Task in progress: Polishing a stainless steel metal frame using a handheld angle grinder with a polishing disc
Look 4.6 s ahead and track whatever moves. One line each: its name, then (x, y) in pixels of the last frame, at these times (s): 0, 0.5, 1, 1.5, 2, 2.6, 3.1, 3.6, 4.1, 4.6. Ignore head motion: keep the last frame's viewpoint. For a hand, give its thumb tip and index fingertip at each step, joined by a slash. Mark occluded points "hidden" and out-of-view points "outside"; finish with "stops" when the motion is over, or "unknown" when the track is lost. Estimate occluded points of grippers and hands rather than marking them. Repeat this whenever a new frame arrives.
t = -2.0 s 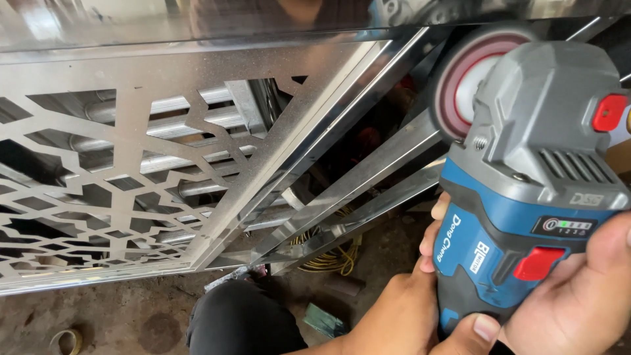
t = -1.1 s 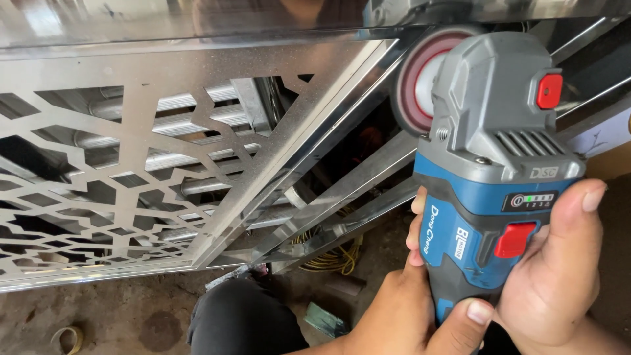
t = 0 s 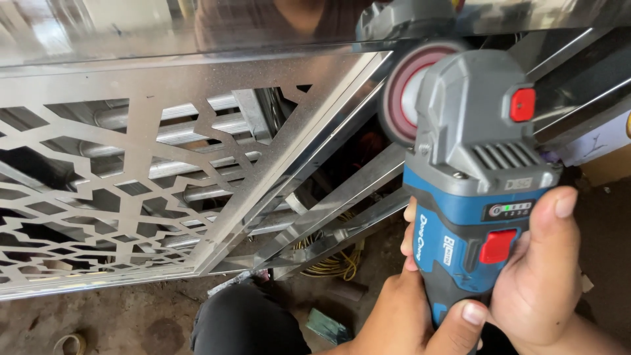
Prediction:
blue and gray cordless angle grinder: (473, 185) (452, 197) (471, 184) (456, 188) (441, 199) (433, 207) (430, 212) (418, 215) (444, 210) (393, 229)
left hand: (479, 312)/(471, 262) (464, 306)/(456, 291) (486, 310)/(481, 318) (471, 300)/(467, 294) (466, 312)/(454, 300) (458, 305)/(459, 289) (460, 318)/(450, 293) (441, 311)/(431, 272) (467, 315)/(464, 323) (430, 320)/(427, 297)
right hand: (569, 191)/(436, 187) (537, 194)/(408, 226) (572, 191)/(453, 153) (546, 185)/(415, 211) (527, 197)/(422, 191) (511, 203)/(399, 230) (508, 207)/(403, 233) (487, 212)/(387, 242) (528, 207)/(424, 211) (453, 223)/(384, 259)

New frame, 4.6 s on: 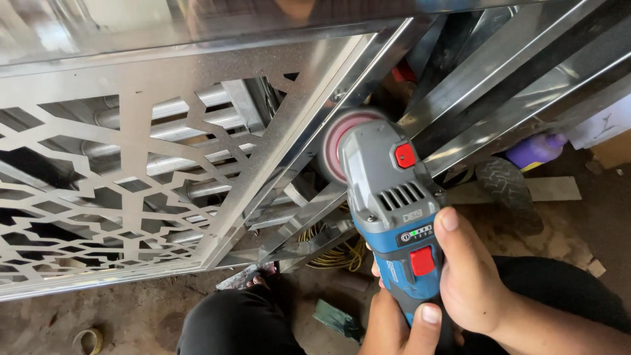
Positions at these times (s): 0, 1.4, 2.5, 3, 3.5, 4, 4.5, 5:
blue and gray cordless angle grinder: (392, 217) (420, 200) (398, 214) (409, 205) (388, 221) (423, 198) (384, 219) (398, 210)
left hand: (430, 307)/(429, 285) (448, 299)/(452, 293) (444, 304)/(441, 290) (443, 290)/(452, 291) (433, 302)/(434, 279) (456, 288)/(457, 284) (431, 293)/(426, 267) (446, 292)/(431, 267)
right hand: (450, 209)/(384, 247) (487, 195)/(389, 231) (457, 203)/(386, 247) (467, 194)/(388, 237) (438, 205)/(381, 248) (491, 191)/(393, 228) (430, 206)/(383, 227) (460, 194)/(384, 233)

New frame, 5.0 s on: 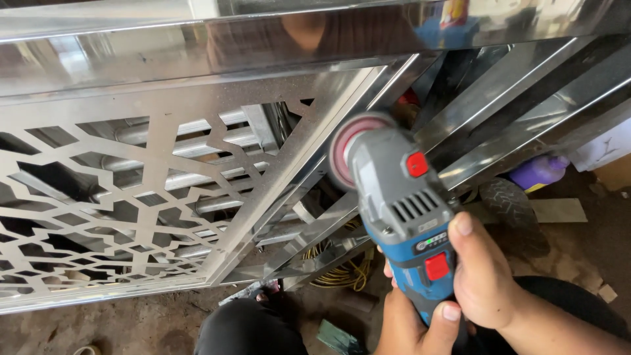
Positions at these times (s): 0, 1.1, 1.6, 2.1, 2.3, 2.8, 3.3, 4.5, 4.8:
blue and gray cordless angle grinder: (406, 227) (393, 236) (409, 228) (431, 217) (415, 226) (411, 228) (401, 240) (428, 215) (402, 241)
left hand: (456, 309)/(439, 284) (442, 313)/(433, 282) (454, 311)/(443, 297) (463, 311)/(449, 302) (457, 317)/(436, 301) (447, 322)/(432, 301) (441, 326)/(446, 326) (459, 317)/(454, 267) (455, 327)/(453, 307)
right hand: (468, 212)/(394, 249) (438, 225)/(389, 255) (466, 214)/(391, 247) (494, 212)/(399, 246) (480, 218)/(391, 246) (470, 222)/(387, 255) (458, 231)/(380, 267) (498, 208)/(438, 181) (454, 227)/(386, 258)

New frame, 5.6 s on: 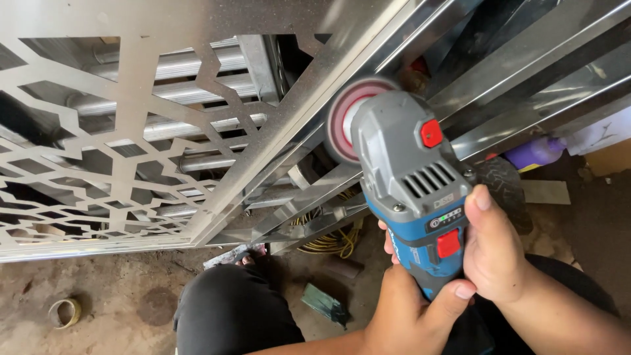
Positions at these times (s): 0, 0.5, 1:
blue and gray cordless angle grinder: (416, 202) (421, 198) (433, 189)
left hand: (464, 286)/(445, 276) (469, 284)/(461, 248) (468, 270)/(461, 229)
right hand: (481, 189)/(390, 215) (496, 183)/(409, 196) (502, 180)/(403, 204)

